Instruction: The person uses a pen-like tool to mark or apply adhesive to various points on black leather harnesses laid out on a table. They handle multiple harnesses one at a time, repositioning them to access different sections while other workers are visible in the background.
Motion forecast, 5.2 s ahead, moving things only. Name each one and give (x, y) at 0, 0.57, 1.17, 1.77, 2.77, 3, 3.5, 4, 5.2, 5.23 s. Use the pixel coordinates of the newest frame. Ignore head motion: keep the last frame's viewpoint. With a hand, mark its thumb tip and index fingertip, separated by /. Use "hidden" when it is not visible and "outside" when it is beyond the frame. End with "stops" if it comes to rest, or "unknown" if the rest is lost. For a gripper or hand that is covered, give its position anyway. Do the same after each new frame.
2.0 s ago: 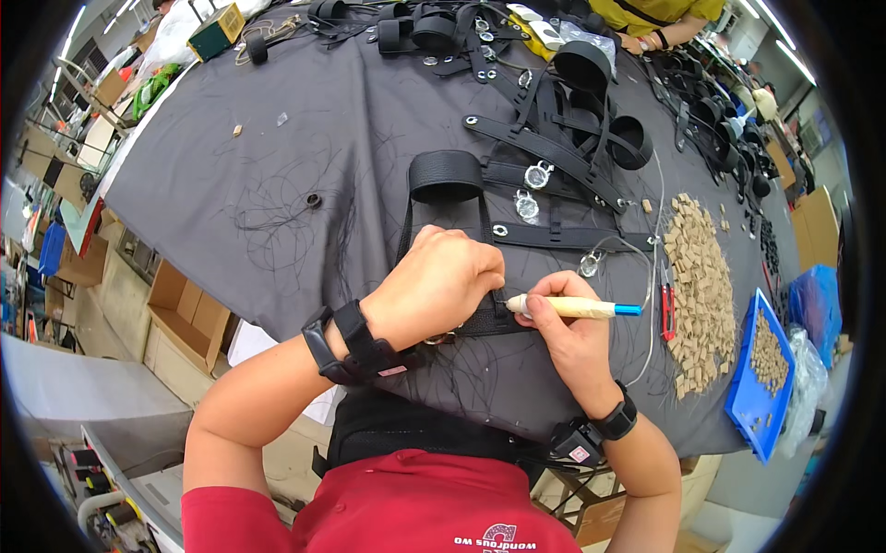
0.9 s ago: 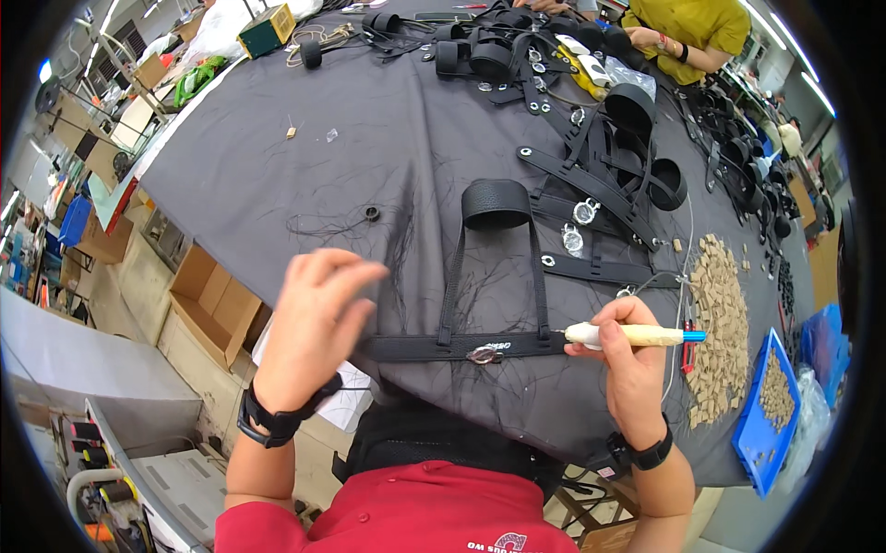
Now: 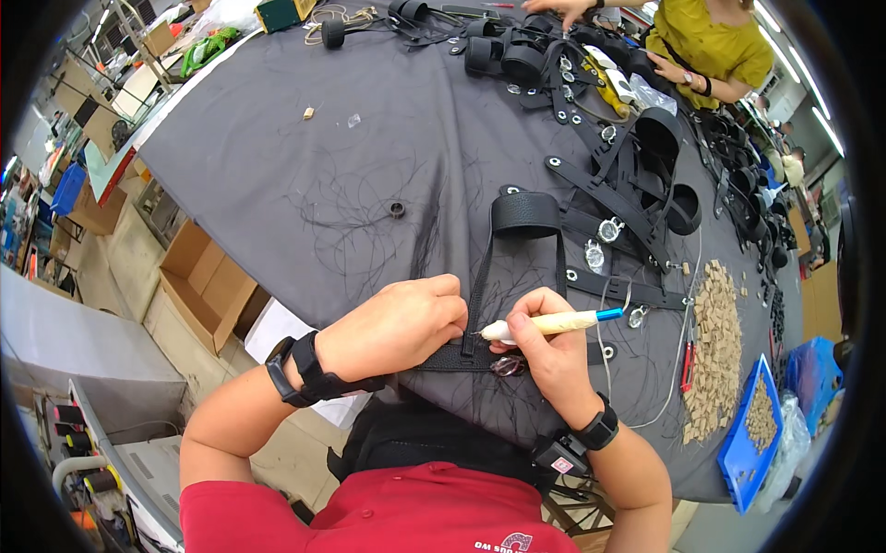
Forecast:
cream pen-like tool with blue end: (551, 324) (550, 326) (546, 327) (545, 328) (752, 392) (736, 412) (657, 384) (666, 370) (656, 326) (656, 327)
black leather cup-holder harness: (516, 290) (519, 290) (518, 289) (517, 289) (515, 285) (588, 318) (554, 370) (551, 354) (548, 363) (548, 364)
left hand: (455, 333)/(449, 328) (456, 328)/(455, 320) (457, 327)/(456, 319) (461, 326)/(455, 318) (506, 215)/(529, 173) (549, 303)/(598, 270) (524, 387)/(540, 364) (565, 343)/(588, 299) (566, 312)/(562, 309) (567, 311)/(565, 307)
right hand: (507, 315)/(510, 318) (505, 318)/(507, 321) (498, 321)/(504, 323) (497, 323)/(503, 324) (775, 375)/(745, 378) (746, 394)/(725, 393) (659, 363)/(646, 356) (668, 347)/(653, 339) (634, 297)/(629, 314) (632, 297)/(628, 315)

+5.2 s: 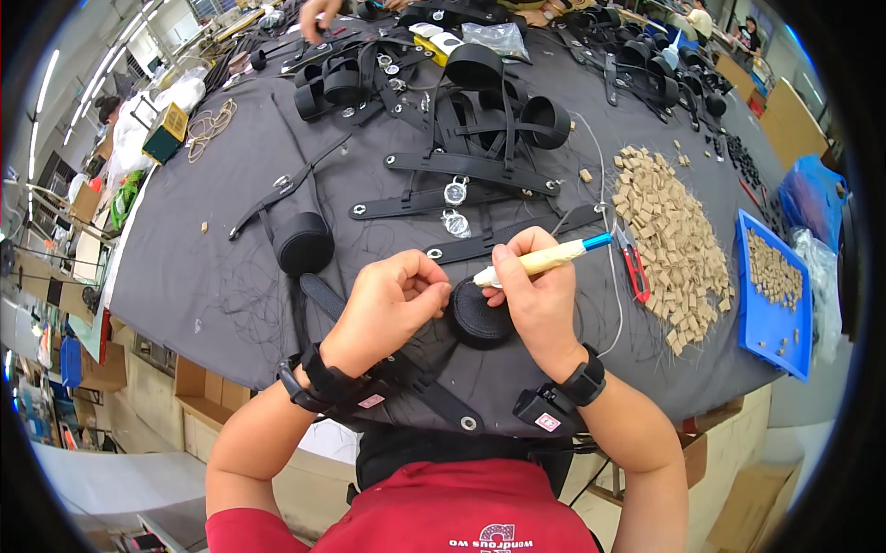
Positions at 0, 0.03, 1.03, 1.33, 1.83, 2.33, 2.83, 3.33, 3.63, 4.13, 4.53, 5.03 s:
cream pen-like tool with blue end: (541, 260) (541, 261) (545, 260) (537, 262) (529, 263) (526, 264) (536, 262) (531, 270) (528, 270) (528, 270) (532, 268) (668, 218)
black leather cup-holder harness: (446, 346) (446, 347) (448, 344) (446, 345) (444, 346) (446, 347) (443, 347) (443, 347) (441, 349) (441, 349) (440, 348) (430, 329)
left hand: (444, 291)/(441, 289) (444, 290)/(441, 287) (449, 299)/(447, 285) (438, 282)/(436, 278) (444, 273)/(439, 269) (444, 274)/(440, 269) (434, 292)/(450, 275) (434, 291)/(432, 292) (440, 289)/(438, 288) (441, 286)/(439, 284) (423, 278)/(424, 252) (375, 386)/(368, 350)
right hand: (495, 245)/(504, 263) (493, 247)/(502, 264) (498, 240)/(506, 257) (488, 248)/(497, 268) (478, 257)/(487, 273) (473, 260)/(485, 274) (488, 254)/(496, 270) (480, 266)/(490, 281) (478, 267)/(488, 282) (476, 268)/(488, 280) (484, 262)/(492, 276) (662, 191)/(653, 210)

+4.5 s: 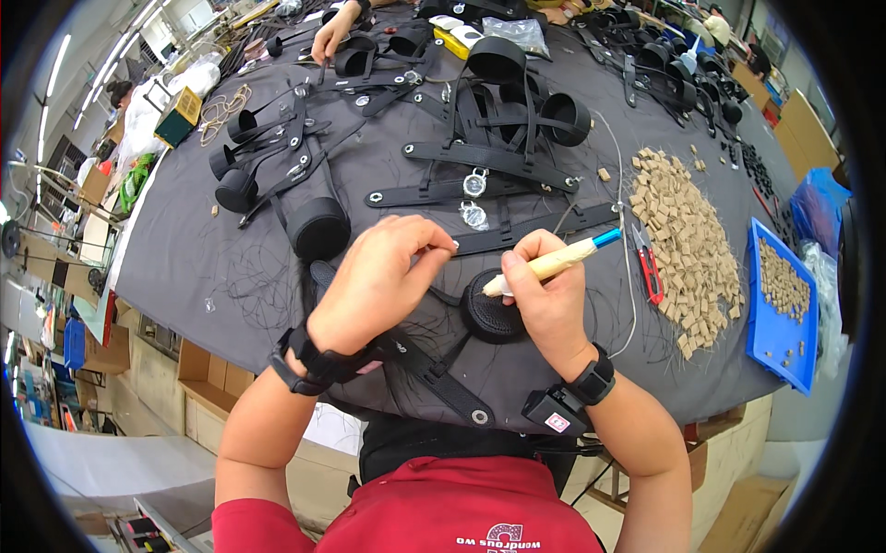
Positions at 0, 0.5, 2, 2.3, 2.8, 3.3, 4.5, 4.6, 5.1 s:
cream pen-like tool with blue end: (551, 263) (687, 220) (586, 395) (597, 393) (652, 333) (656, 334) (529, 298) (527, 311) (502, 342)
black leather cup-holder harness: (454, 340) (445, 320) (456, 307) (468, 307) (473, 335) (480, 343) (464, 332) (451, 332) (431, 320)
left hand: (441, 268)/(443, 241) (386, 376)/(381, 339) (403, 314)/(407, 295) (457, 362)/(468, 338) (452, 389)/(467, 363) (476, 399)/(491, 364) (420, 341)/(444, 322) (421, 334)/(442, 317) (448, 411)/(448, 379)
right hand: (503, 254)/(511, 269) (683, 193)/(673, 212) (533, 422)/(553, 419) (544, 426)/(562, 421) (660, 327)/(640, 352) (666, 315)/(651, 345) (481, 335)/(481, 284) (484, 352)/(480, 303) (488, 357)/(475, 341)

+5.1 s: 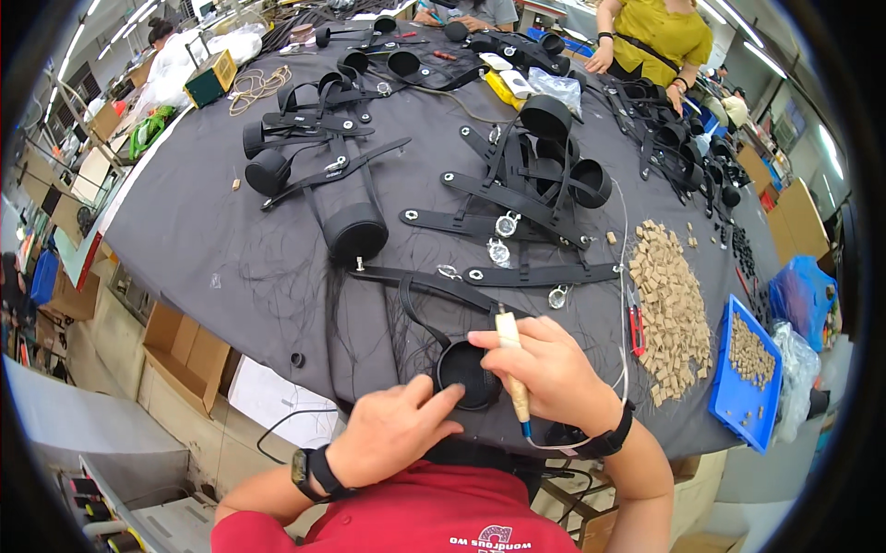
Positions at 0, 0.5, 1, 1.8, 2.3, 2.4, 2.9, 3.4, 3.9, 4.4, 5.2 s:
cream pen-like tool with blue end: (514, 368) (508, 406) (533, 407) (547, 358) (561, 339) (576, 330) (557, 329) (562, 426) (560, 247) (514, 272) (532, 303)
black leather cup-holder harness: (450, 339) (444, 348) (482, 344) (493, 371) (495, 359) (504, 365) (493, 366) (478, 338) (490, 287) (479, 311) (479, 348)
left hand: (449, 424)/(457, 394) (404, 406)/(418, 395) (423, 386)/(437, 374) (444, 357)/(465, 350) (461, 349)/(465, 308) (464, 346)/(469, 305) (465, 341)/(483, 312) (448, 300)/(460, 247) (462, 247)/(476, 218) (479, 291)/(446, 280) (456, 321)/(445, 320)
right hand: (498, 379)/(492, 363) (499, 424)/(485, 410) (510, 423)/(513, 403) (533, 358)/(532, 339) (544, 334)/(549, 324) (551, 327)/(559, 313) (534, 321)/(540, 307) (497, 399)/(472, 395) (525, 232)/(522, 214) (496, 264)/(489, 250) (497, 298)/(502, 278)

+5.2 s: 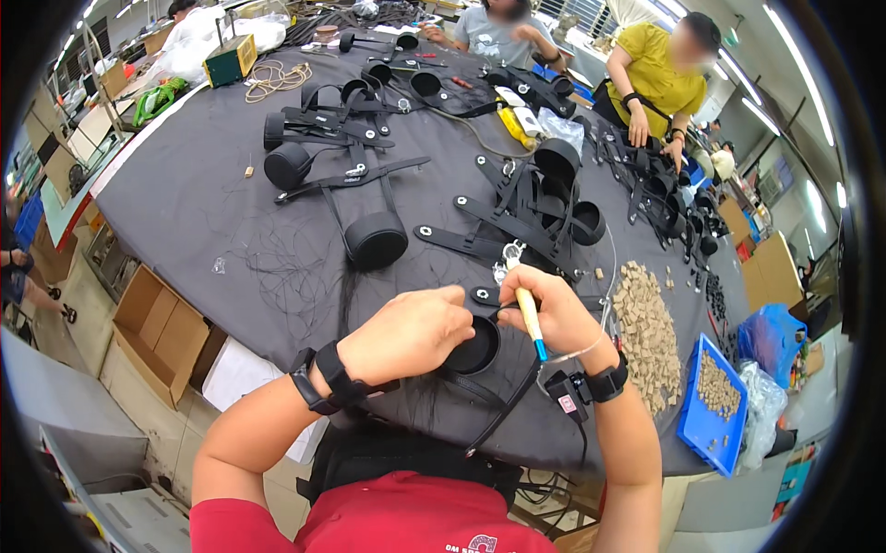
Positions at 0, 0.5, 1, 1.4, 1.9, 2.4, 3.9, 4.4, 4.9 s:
cream pen-like tool with blue end: (532, 322) (519, 290) (536, 345) (516, 355) (519, 353) (519, 353) (507, 355) stops
left hand: (465, 333)/(453, 331) (458, 300)/(445, 316) (459, 298)/(448, 315) (463, 302)/(449, 318) (466, 301)/(450, 316) (470, 300)/(450, 315) (458, 297)/(445, 318) stops
right hand: (500, 316)/(506, 298) (488, 291)/(496, 268) (506, 337)/(511, 330) (490, 352)/(498, 339) (493, 351)/(499, 334) (494, 352)/(501, 334) (484, 354)/(489, 333) stops

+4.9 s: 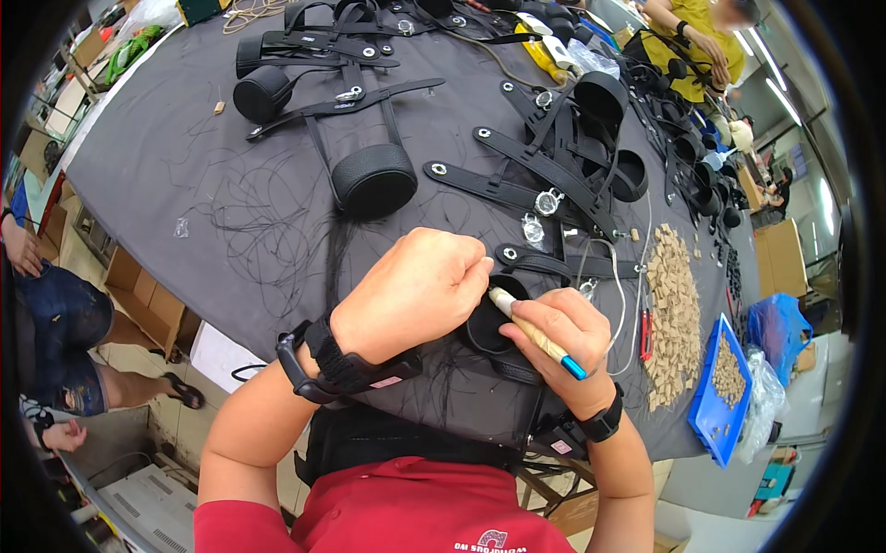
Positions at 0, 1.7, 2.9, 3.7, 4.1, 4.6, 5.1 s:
cream pen-like tool with blue end: (537, 333) (734, 362) (724, 364) (708, 340) (704, 334) (701, 343) (629, 330)
black leather cup-holder harness: (501, 336) (642, 202) (697, 171) (699, 197) stops
black leather cup-holder harness: (573, 145) (573, 145) (573, 145) (573, 145) (540, 148) (482, 271) (481, 265)
left hand: (486, 261)/(467, 288) (645, 199)/(637, 175) (688, 145)/(703, 125) (569, 175)/(559, 150) (550, 179)/(549, 167) (501, 348)/(505, 334) (504, 352)/(516, 326)
right hand: (508, 330)/(518, 306) (743, 338)/(735, 337) (720, 331)/(731, 328) (715, 310)/(712, 300) (708, 304)/(706, 297) (698, 319)/(697, 298) (608, 305)/(595, 324)

